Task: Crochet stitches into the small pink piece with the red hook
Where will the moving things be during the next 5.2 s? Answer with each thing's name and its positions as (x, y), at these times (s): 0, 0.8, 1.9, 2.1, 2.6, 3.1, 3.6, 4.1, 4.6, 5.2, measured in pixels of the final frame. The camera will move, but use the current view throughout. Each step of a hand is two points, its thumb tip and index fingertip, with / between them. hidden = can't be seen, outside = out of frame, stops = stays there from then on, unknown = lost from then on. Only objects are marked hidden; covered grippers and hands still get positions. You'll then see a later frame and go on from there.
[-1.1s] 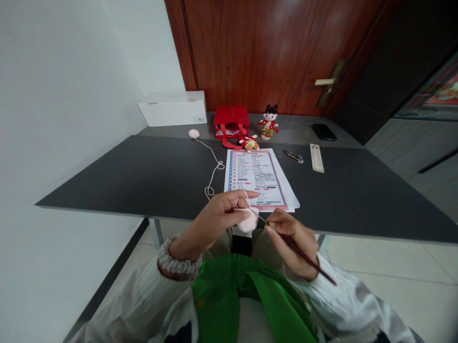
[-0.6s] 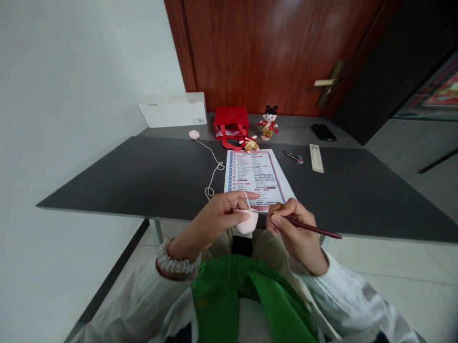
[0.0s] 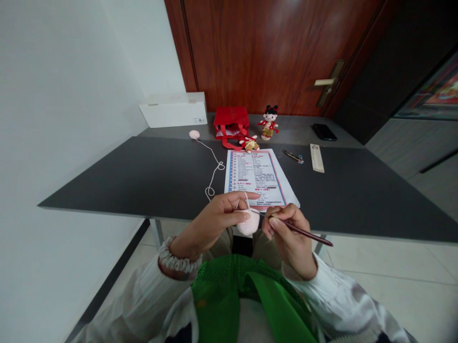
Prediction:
small pink crochet piece: (248, 223) (248, 222) (246, 218) (248, 218) (247, 219) (245, 212) (245, 217) (246, 221) (247, 226) (245, 238)
red crochet hook: (295, 229) (288, 229) (303, 231) (299, 247) (275, 250) (283, 211) (295, 223) (301, 219) (306, 249) (312, 246)
left hand: (254, 217)/(261, 200) (252, 215)/(258, 204) (251, 212)/(250, 216) (251, 211)/(249, 216) (254, 211)/(258, 201) (250, 205)/(253, 193) (250, 209)/(249, 209) (253, 214)/(257, 206) (258, 223)/(257, 223) (256, 236)/(269, 226)
right hand: (271, 222)/(279, 228) (268, 220)/(276, 226) (269, 222)/(274, 228) (266, 228)/(270, 236) (253, 226)/(252, 237) (266, 205)/(273, 212) (271, 216)/(277, 222) (276, 213)/(285, 220) (275, 237)/(277, 247) (279, 241)/(288, 245)

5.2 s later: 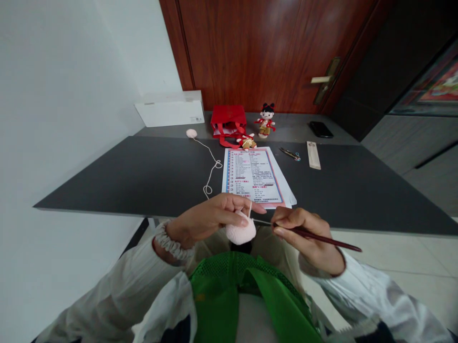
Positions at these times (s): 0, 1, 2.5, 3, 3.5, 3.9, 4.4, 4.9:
small pink crochet piece: (241, 230) (244, 214) (247, 214) (247, 210) stops
red crochet hook: (308, 234) (267, 243) (279, 199) (291, 199) (303, 219) (299, 229) (296, 220) (297, 216)
left hand: (252, 227)/(266, 218) (256, 205)/(260, 192) (255, 212)/(264, 197) (252, 205)/(259, 189) (250, 202)/(248, 207) (249, 199)/(249, 204) (249, 199)/(247, 206) (251, 203)/(251, 205)
right hand: (275, 231)/(284, 235) (251, 217)/(247, 222) (264, 198)/(273, 202) (269, 196)/(277, 202) (270, 209)/(277, 213) (265, 215)/(272, 221) (267, 207)/(275, 213) (269, 207)/(277, 213)

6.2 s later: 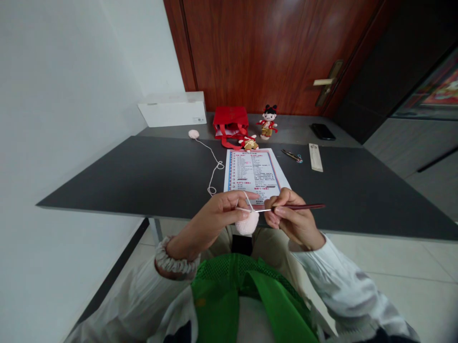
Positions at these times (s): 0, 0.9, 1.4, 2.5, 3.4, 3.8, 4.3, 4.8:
small pink crochet piece: (247, 222) (249, 215) (252, 218) (247, 211) (242, 222) (246, 223) (246, 219) (246, 218)
red crochet hook: (286, 208) (291, 251) (294, 223) (296, 232) (303, 231) (284, 211) (279, 247) (295, 221)
left hand: (253, 215)/(249, 218) (254, 207)/(251, 215) (257, 210)/(263, 196) (252, 204)/(253, 201) (249, 215)/(258, 202) (253, 216)/(260, 205) (255, 209)/(256, 186) (251, 211)/(260, 194)
right hand: (275, 208)/(282, 211) (264, 227)/(265, 239) (265, 216)/(274, 221) (269, 219)/(276, 225) (272, 227)/(280, 228) (271, 210)/(279, 213) (254, 220)/(255, 227) (271, 213)/(279, 218)

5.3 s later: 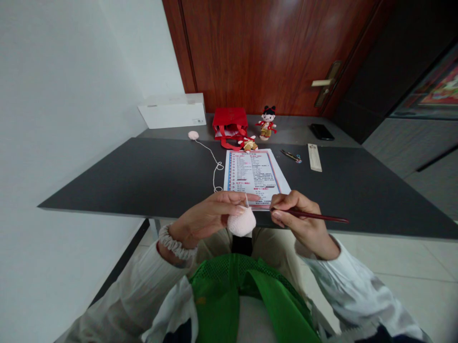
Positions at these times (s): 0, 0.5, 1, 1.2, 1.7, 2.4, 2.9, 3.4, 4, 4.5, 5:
small pink crochet piece: (242, 222) (238, 230) (243, 216) (244, 215) (241, 211) (240, 208) (240, 210) (245, 215) (244, 211) (247, 214) (245, 215)
red crochet hook: (302, 214) (297, 207) (279, 203) (283, 204) (296, 218) (291, 220) (287, 238) (292, 232) (295, 220) (295, 231) (294, 217)
left hand: (247, 213)/(260, 201) (246, 219)/(262, 213) (249, 211)/(257, 197) (250, 211)/(256, 193) (246, 206)/(251, 204) (246, 204)/(244, 207) (245, 205)/(247, 207) (251, 208)/(257, 190) (252, 206)/(258, 189) (254, 207)/(261, 190) (252, 211)/(260, 202)
right hand: (273, 215)/(280, 216) (277, 214)/(287, 214) (261, 199)/(269, 207) (263, 200)/(271, 209) (266, 209)/(274, 216) (262, 210)/(269, 216) (260, 223)/(263, 229) (264, 221)/(271, 226) (269, 214)/(278, 219) (266, 222)/(272, 230) (271, 213)/(280, 220)

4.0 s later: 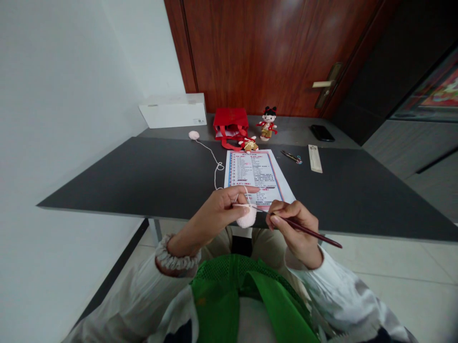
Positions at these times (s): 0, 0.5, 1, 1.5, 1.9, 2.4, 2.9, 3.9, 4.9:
small pink crochet piece: (246, 216) (249, 219) (247, 220) (250, 225) (249, 222) (248, 224) (245, 219) (248, 218) (246, 214)
red crochet hook: (298, 227) (298, 238) (297, 224) (292, 244) (288, 223) (292, 215) (304, 218) (295, 246) (270, 245)
left hand: (254, 211)/(260, 193) (256, 212)/(263, 195) (254, 216)/(262, 207) (257, 219)/(266, 200) (254, 216)/(260, 199) (254, 215)/(261, 199) (251, 212)/(259, 205) (255, 212)/(261, 205) (252, 205)/(253, 189)
right hand: (271, 220)/(281, 225) (268, 228)/(274, 237) (274, 219)/(283, 226) (269, 228)/(277, 232) (272, 218)/(277, 222) (277, 214)/(285, 217) (273, 217)/(282, 223) (264, 232)/(271, 242) (253, 221)/(252, 233)

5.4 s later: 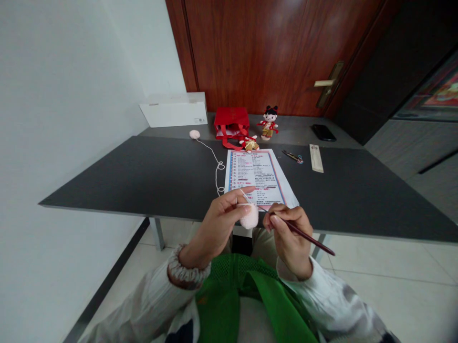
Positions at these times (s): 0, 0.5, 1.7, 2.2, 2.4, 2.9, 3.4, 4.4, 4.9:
small pink crochet piece: (250, 216) (248, 215) (249, 224) (246, 230) (248, 232) (251, 224) (250, 223) (248, 234) (250, 225)
red crochet hook: (297, 231) (298, 225) (307, 233) (314, 239) (301, 221) (288, 252) (295, 228) (302, 217) (291, 218)
left hand: (254, 208)/(258, 198) (254, 209)/(252, 215) (261, 220)/(270, 201) (258, 228)/(271, 214) (260, 229)/(270, 221) (263, 215)/(266, 191) (259, 217)/(266, 197) (259, 231)/(273, 219) (259, 222)/(267, 199)
right hand: (273, 217)/(280, 223) (276, 215)/(282, 224) (284, 223)/(292, 233) (282, 236)/(290, 242) (283, 222)/(294, 226) (259, 226)/(261, 233) (272, 221)/(278, 225) (284, 221)/(292, 223) (269, 212)/(277, 220)

